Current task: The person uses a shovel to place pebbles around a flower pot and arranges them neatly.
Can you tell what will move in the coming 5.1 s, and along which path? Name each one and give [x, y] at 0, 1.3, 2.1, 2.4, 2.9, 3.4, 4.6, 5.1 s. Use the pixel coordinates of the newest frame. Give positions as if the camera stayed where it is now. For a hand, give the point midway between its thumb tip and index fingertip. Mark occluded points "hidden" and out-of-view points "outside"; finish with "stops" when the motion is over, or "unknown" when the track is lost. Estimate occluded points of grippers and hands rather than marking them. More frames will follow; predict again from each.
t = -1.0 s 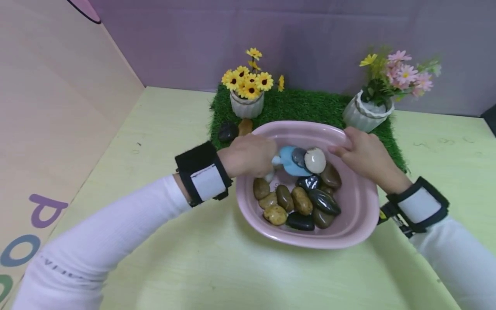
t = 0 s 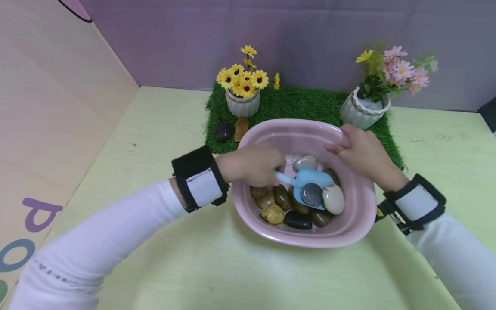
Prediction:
light blue plastic shovel: [305, 184] [309, 189] [309, 192] [313, 188] [315, 180] [303, 146] [268, 96] [261, 95]
flat dark grey pebble: [312, 195] [317, 202] [317, 204] [322, 200] [324, 191] [313, 156] [278, 103] [272, 100]
flat cream white pebble: [333, 200] [334, 201] [334, 204] [342, 199] [349, 191] [339, 151] [300, 93] [288, 90]
left hand: [279, 184] [285, 192] [291, 191] [294, 186] [294, 177] [281, 149] [245, 108] [239, 108]

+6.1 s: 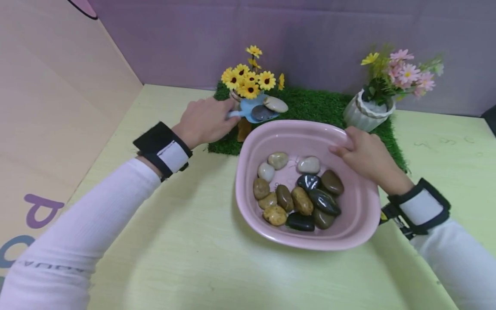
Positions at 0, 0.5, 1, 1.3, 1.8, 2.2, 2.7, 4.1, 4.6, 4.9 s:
light blue plastic shovel: [252, 110] [244, 115] [243, 119] [242, 121] [240, 123] [238, 123] [238, 124] [226, 115] [248, 123] [265, 139]
flat dark grey pebble: [262, 113] [253, 120] [253, 122] [251, 124] [251, 126] [250, 127] [249, 128] hidden hidden hidden
flat cream white pebble: [276, 104] [266, 113] hidden hidden hidden hidden hidden hidden hidden hidden
left hand: [237, 116] [227, 126] [223, 128] [222, 130] [220, 129] [219, 126] [216, 124] [205, 118] [221, 129] [234, 140]

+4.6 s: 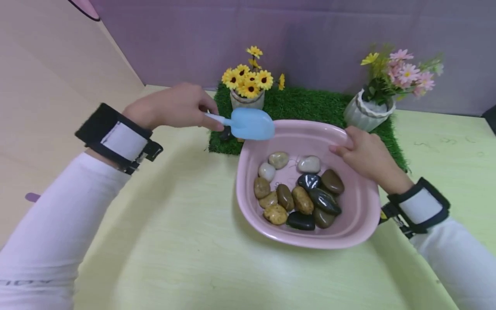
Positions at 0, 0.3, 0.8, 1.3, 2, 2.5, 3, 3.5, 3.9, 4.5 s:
light blue plastic shovel: [248, 123] [265, 139] [279, 149] [282, 168] [281, 173] [289, 192] [291, 189] [297, 190] [299, 191] [305, 195]
oval golden brown pebble: [302, 200] [302, 200] [302, 200] [302, 200] [304, 200] [309, 205] [308, 205] [311, 203] stops
long dark green-black pebble: [325, 201] [325, 201] [325, 201] [325, 201] [325, 201] [328, 198] [328, 198] [330, 196] [332, 195] [335, 194]
flat dark brown pebble: [332, 181] [332, 181] [332, 181] [332, 181] [332, 181] [332, 181] [332, 181] [332, 177] [329, 172] [328, 170]
left hand: [222, 129] [235, 139] [254, 145] [260, 159] [256, 165] [271, 179] [275, 170] [275, 174] [280, 182] [286, 188]

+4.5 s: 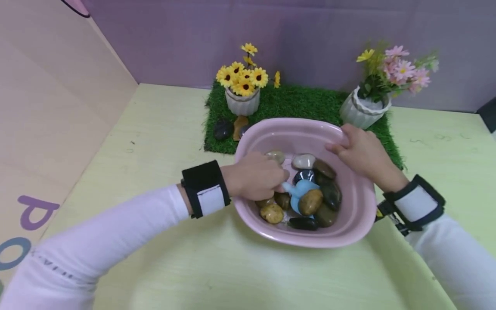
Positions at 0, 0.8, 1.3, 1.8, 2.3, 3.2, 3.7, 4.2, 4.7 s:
light blue plastic shovel: [301, 194] [307, 194] [310, 194] [312, 193] [316, 190] [312, 178] [311, 171] [306, 154] [296, 128]
oval golden brown pebble: [311, 202] [316, 201] [319, 201] [324, 200] [327, 197] [324, 185] [323, 177] [317, 160] [305, 131]
rounded olive brown pebble: [325, 216] [335, 210] [340, 211] [346, 211] [351, 207] [350, 195] [350, 186] [344, 166] [331, 134]
long dark green-black pebble: [331, 193] [333, 182] [334, 181] [301, 206] stops
left hand: [282, 187] [286, 188] [288, 189] [289, 189] [295, 185] [288, 175] [288, 166] [282, 150] [270, 128]

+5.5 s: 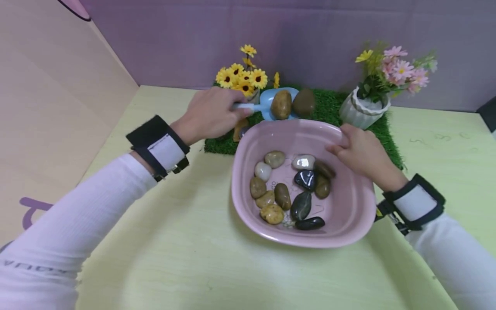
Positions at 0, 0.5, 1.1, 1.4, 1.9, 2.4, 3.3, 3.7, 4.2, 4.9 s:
light blue plastic shovel: [272, 104] [264, 104] [258, 106] [256, 106] [257, 112] [259, 118] [255, 121] [257, 119] [261, 117] [262, 110]
oval golden brown pebble: [281, 104] [273, 104] [268, 106] [266, 106] [266, 112] [268, 116] [264, 118] [269, 117] hidden hidden
rounded olive brown pebble: [304, 102] [293, 99] [285, 101] [283, 102] [283, 109] [285, 114] hidden hidden hidden hidden
left hand: [250, 115] [246, 114] [245, 111] [240, 118] [241, 125] [243, 131] [239, 133] [239, 127] [241, 125] [240, 113]

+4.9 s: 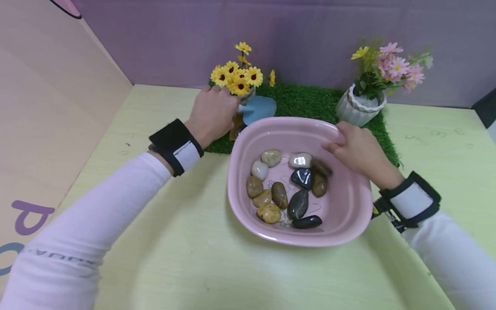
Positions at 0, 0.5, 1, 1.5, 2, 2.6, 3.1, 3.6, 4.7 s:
light blue plastic shovel: [258, 108] [267, 101] [283, 92] [294, 118] [294, 138] [293, 138] [292, 145] [287, 149] [287, 169]
pale grey pebble: [300, 160] [300, 160] [300, 160] [300, 160] [300, 160] [300, 160] [300, 163] [297, 167] [298, 176]
glossy black triangular pebble: [302, 177] [302, 177] [302, 177] [302, 177] [302, 177] [302, 177] [301, 180] [302, 183] [307, 194]
flat dark brown pebble: [322, 167] [322, 167] [322, 167] [322, 167] [322, 167] [322, 167] [322, 167] [319, 167] [311, 163]
left hand: [236, 112] [244, 100] [254, 80] [270, 96] [271, 115] [276, 119] [283, 122] [276, 124] [272, 155]

